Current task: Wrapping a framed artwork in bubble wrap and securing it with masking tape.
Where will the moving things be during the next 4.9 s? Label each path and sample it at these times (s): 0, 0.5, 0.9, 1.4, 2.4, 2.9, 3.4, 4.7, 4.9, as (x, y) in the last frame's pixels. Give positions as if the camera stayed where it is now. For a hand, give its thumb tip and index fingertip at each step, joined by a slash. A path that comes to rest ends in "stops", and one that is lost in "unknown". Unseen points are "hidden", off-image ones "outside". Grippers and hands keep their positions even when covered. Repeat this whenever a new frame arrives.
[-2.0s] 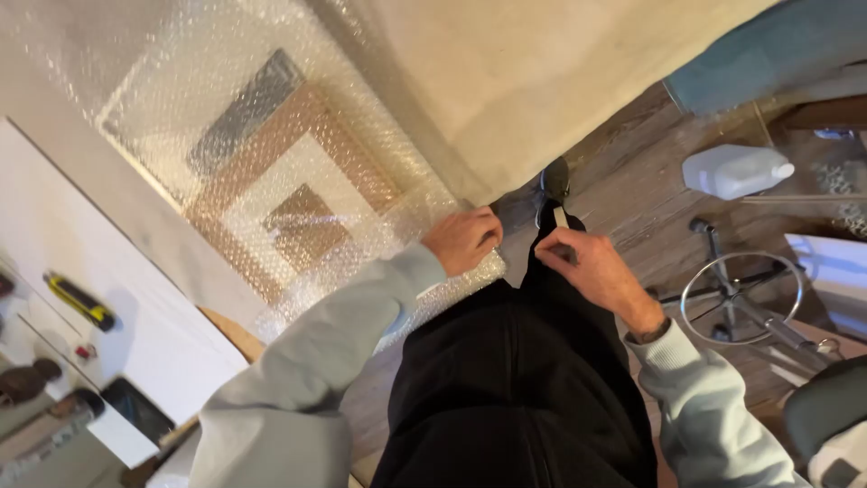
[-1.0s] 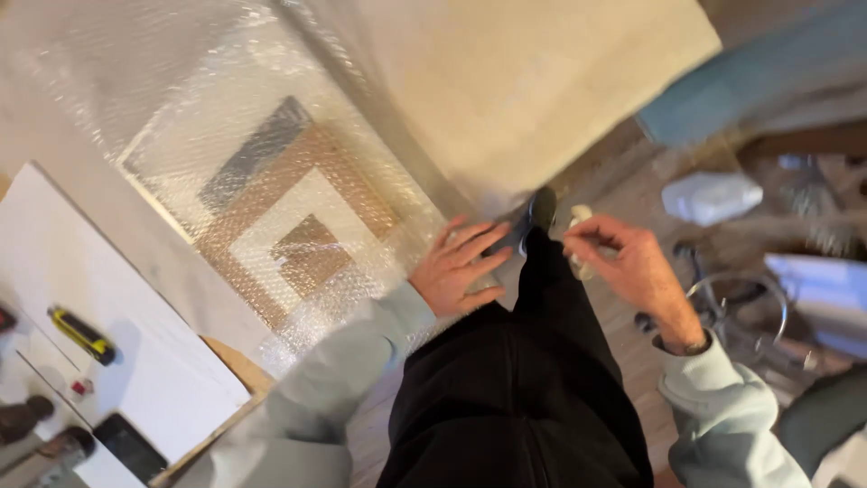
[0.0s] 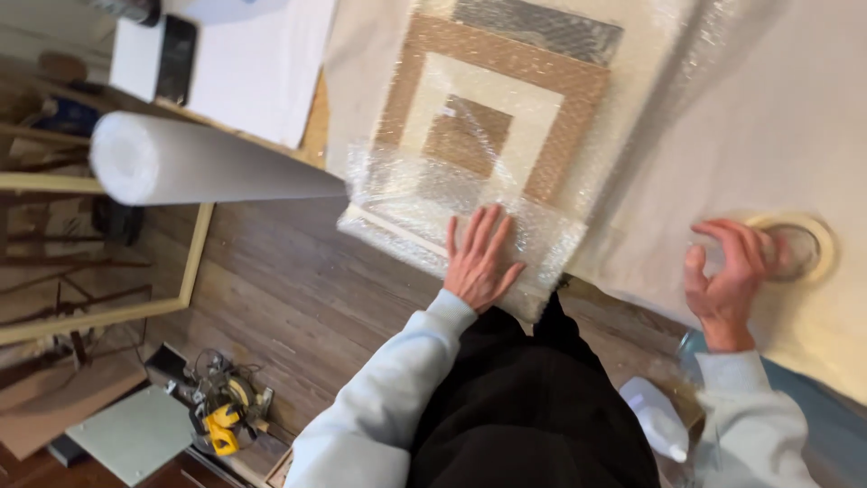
bubble-wrapped framed artwork: (488, 98) (473, 119) (432, 141) (438, 163) (442, 146) (430, 145) (429, 153) (416, 143) (412, 142)
masking tape roll: (788, 249) (693, 273) stops
left hand: (524, 265)/(506, 215) (396, 229)/(359, 197) (375, 324)/(385, 319) (337, 15)/outside outside outside outside (337, 28)/(354, 19) (329, 63)/(346, 21)
right hand: (691, 245)/(695, 237) (523, 284)/(527, 248) (594, 29)/(619, 13) (640, 34)/(676, 19) (638, 16)/(626, 21) outside outside (555, 52)/(523, 29) (553, 70)/(523, 38)

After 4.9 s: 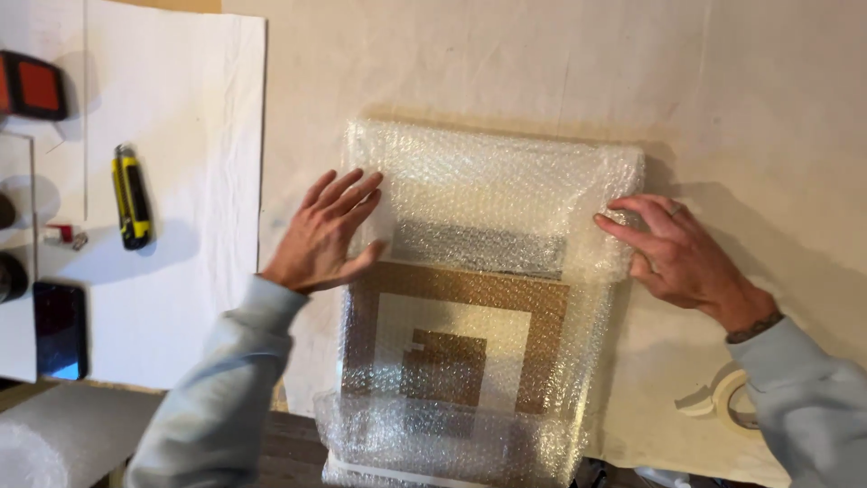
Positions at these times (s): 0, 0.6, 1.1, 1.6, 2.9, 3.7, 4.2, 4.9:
bubble-wrapped framed artwork: (471, 305) (461, 324) (461, 294) (436, 294) (424, 274) (412, 292) (437, 357) (464, 377)
left hand: (378, 254)/(380, 196) (400, 406)/(354, 400) (447, 448)/(449, 427) (304, 433)/(300, 406) (400, 110)/(378, 64) (285, 464)/(269, 382) (311, 405)/(309, 387) (335, 486)/(296, 481)
right hand: (638, 252)/(601, 221) (598, 253)/(581, 144) (597, 208)/(556, 109) (627, 305)/(678, 199) (325, 420)/(388, 424) (322, 430)/(343, 406) outside (524, 435)/(533, 424)

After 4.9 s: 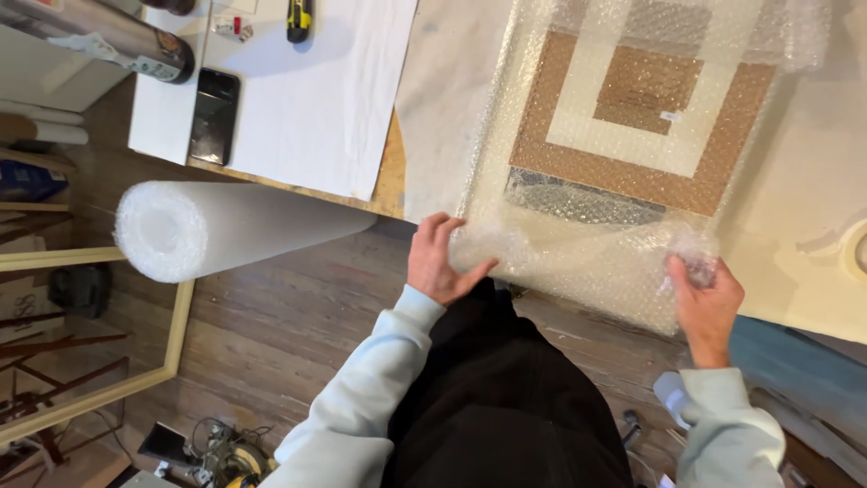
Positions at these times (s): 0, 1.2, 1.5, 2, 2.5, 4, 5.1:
bubble-wrapped framed artwork: (630, 142) (614, 132) (619, 124) (615, 130) (622, 145) (616, 159) (601, 152)
left hand: (484, 247)/(456, 219) (481, 230)/(470, 211) (465, 226)/(457, 228) (487, 220)/(491, 192) (493, 213)/(477, 206) (490, 215)/(462, 205) (518, 232)/(506, 207)
right hand: (672, 259)/(682, 253) (494, 182)/(496, 172) (496, 181)/(496, 169) (496, 185)/(499, 177) (680, 280)/(714, 243) (693, 259)/(706, 266) (696, 264)/(697, 263)

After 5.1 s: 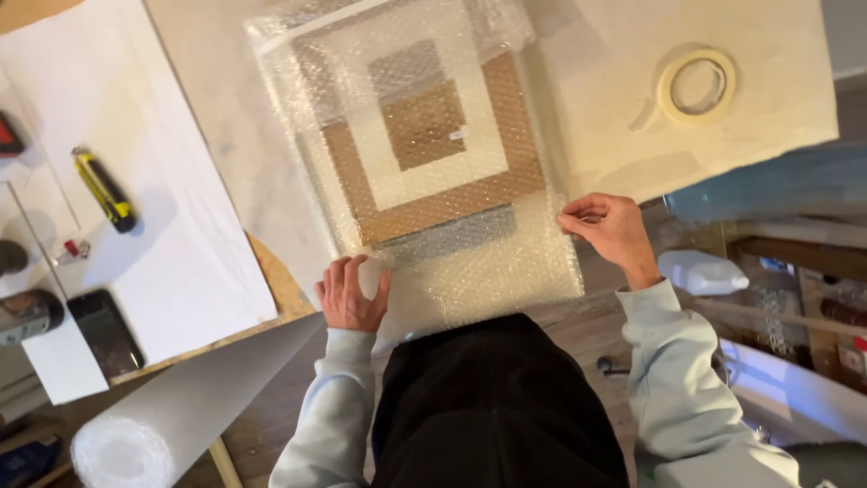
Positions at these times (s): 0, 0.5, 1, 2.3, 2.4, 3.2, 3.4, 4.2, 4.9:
bubble-wrapped framed artwork: (423, 163) (419, 151) (436, 164) (447, 163) (445, 162) (425, 160) (425, 162) (438, 157) (445, 160)
left hand: (388, 272)/(365, 257) (375, 282)/(370, 254) (379, 281)/(372, 261) (369, 269)/(353, 268) (367, 264)/(353, 264) (375, 265)/(374, 253) (410, 277)/(388, 245) (520, 251)/(529, 217) (376, 262)/(333, 251)
right hand: (561, 217)/(564, 213) (612, 171)/(609, 149) (546, 219)/(554, 209) (554, 220)/(565, 212) (552, 218)/(565, 213) (535, 204)/(554, 201) (530, 205)/(547, 203) (545, 211)/(566, 194) (552, 204)/(570, 201)

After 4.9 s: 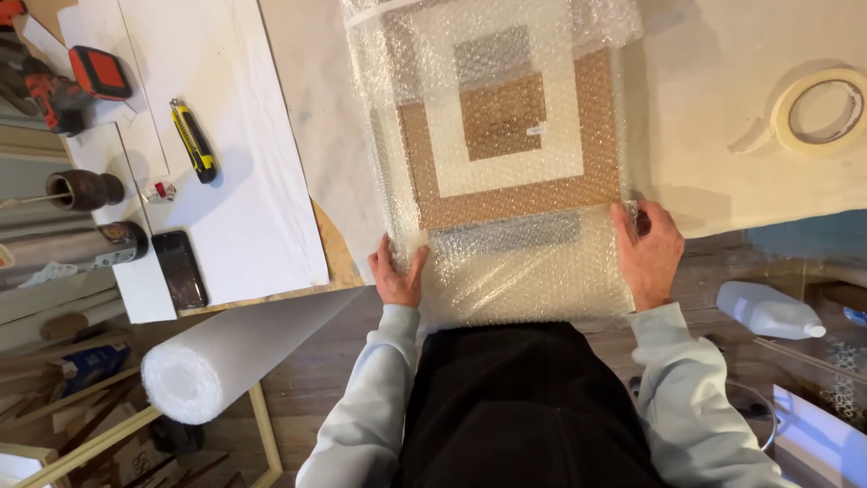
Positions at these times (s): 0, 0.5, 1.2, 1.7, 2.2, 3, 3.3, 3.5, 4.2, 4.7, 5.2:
bubble-wrapped framed artwork: (504, 156) (496, 165) (510, 172) (513, 173) (510, 171) (511, 167) (512, 170) (513, 170) (517, 176) (520, 177) (526, 175)
left hand: (425, 251)/(384, 235) (420, 260)/(384, 247) (381, 305)/(397, 264) (394, 302)/(390, 303) (399, 288)/(402, 290) (403, 302)/(418, 292) (410, 305)/(409, 280) (409, 304)/(409, 281) (412, 288)/(400, 270) (389, 287)/(389, 280) (418, 269)/(406, 263)
right hand: (613, 210)/(632, 209) (615, 214)/(631, 216) (623, 214)/(646, 214) (626, 216)/(647, 215) (624, 215)/(644, 214) (625, 212)/(645, 208) (627, 213)/(646, 209) (625, 215)/(645, 207) (440, 297)/(442, 259) (424, 269)/(425, 261) (420, 265)/(420, 256)

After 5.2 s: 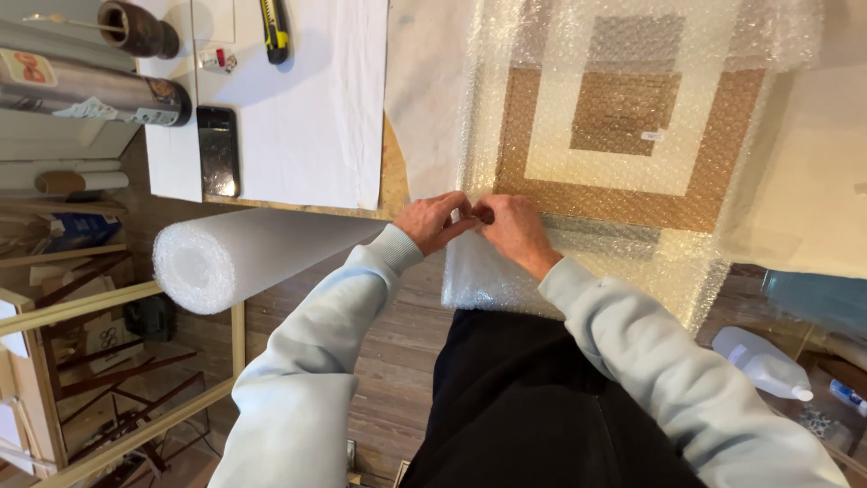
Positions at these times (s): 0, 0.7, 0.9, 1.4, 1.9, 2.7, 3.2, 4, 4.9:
bubble-wrapped framed artwork: (616, 156) (600, 142) (594, 142) (587, 144) (580, 144) (555, 139) (548, 146) (564, 136) (564, 136)
left hand: (473, 224)/(461, 215) (460, 213)/(449, 203) (462, 221)/(460, 203) (461, 213)/(450, 206) (461, 212)/(447, 201) (642, 284)/(669, 228) (640, 264)/(649, 237) (796, 283)/outside (764, 293)/(791, 263)
right hand: (472, 223)/(474, 213) (471, 219)/(481, 211) (470, 213)/(477, 207) (643, 276)/(679, 221) (663, 238)/(682, 234) (655, 238)/(674, 235) (833, 174)/(832, 143) (795, 312)/(817, 265) (847, 308)/(828, 304)

